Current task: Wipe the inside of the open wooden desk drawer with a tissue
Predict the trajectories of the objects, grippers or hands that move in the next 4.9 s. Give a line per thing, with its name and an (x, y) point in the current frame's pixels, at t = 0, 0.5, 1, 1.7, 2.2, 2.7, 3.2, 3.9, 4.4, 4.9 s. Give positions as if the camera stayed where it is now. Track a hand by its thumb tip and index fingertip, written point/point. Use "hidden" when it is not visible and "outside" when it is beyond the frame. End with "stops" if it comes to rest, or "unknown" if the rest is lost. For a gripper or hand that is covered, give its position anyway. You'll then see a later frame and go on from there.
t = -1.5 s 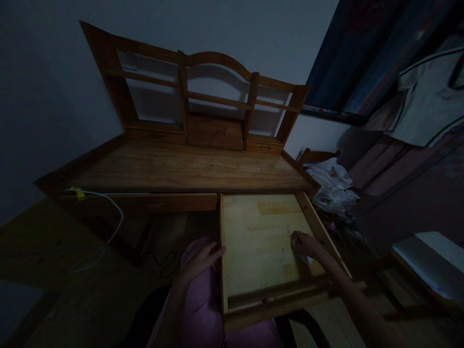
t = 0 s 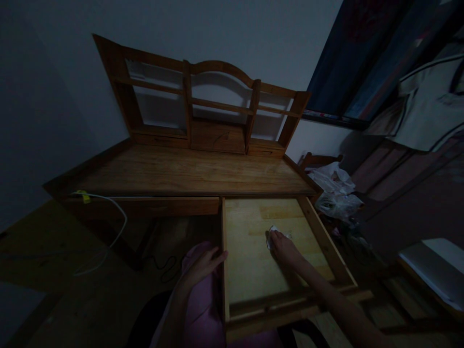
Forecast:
crumpled white tissue: (273, 236) (259, 236) (261, 235) (262, 236) (261, 236) (262, 234) (262, 233) (259, 232) (257, 237) (259, 237)
right hand: (274, 245)/(269, 236) (260, 247)/(249, 232) (264, 248)/(253, 232) (263, 249)/(250, 232) (263, 250)/(250, 233) (261, 247)/(250, 231) (259, 244)/(249, 227) (258, 243)/(249, 221) (258, 242)/(250, 221) (261, 250)/(251, 228)

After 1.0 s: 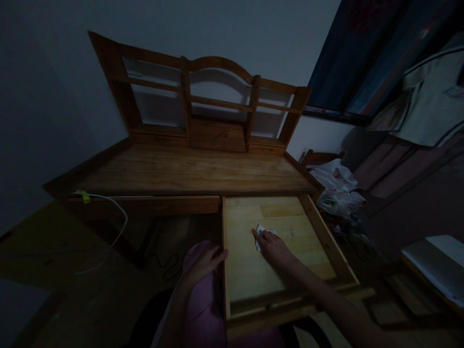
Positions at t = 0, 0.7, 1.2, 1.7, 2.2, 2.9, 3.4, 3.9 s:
right hand: (265, 246)/(254, 231) (264, 247)/(250, 230) (264, 249)/(251, 231) (262, 246)/(250, 229) (260, 243)/(250, 226) (259, 241)/(249, 220) (259, 240)/(250, 220) (261, 248)/(251, 226)

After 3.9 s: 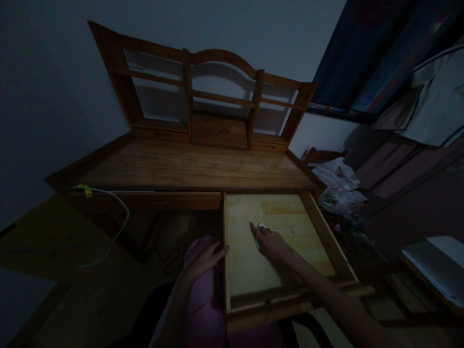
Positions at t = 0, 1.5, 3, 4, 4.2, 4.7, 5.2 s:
crumpled white tissue: (261, 232) (240, 245) (285, 244) (256, 261) (286, 245) (323, 262) (306, 264)
right hand: (262, 245)/(252, 223) (243, 258)/(233, 242) (288, 248)/(288, 243) (257, 268)/(259, 262) (287, 251)/(289, 247) (321, 257)/(316, 254) (310, 274)/(306, 269)

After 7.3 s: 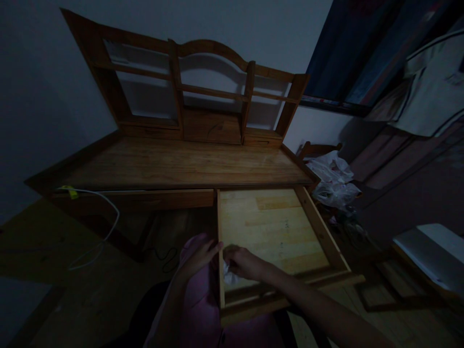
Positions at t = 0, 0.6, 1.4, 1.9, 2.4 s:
crumpled white tissue: (230, 273) (263, 279) (311, 244) (289, 238) (308, 200)
right hand: (230, 272)/(226, 269) (268, 277)/(265, 276) (318, 246)/(311, 240) (295, 239)/(291, 234) (312, 203)/(304, 198)

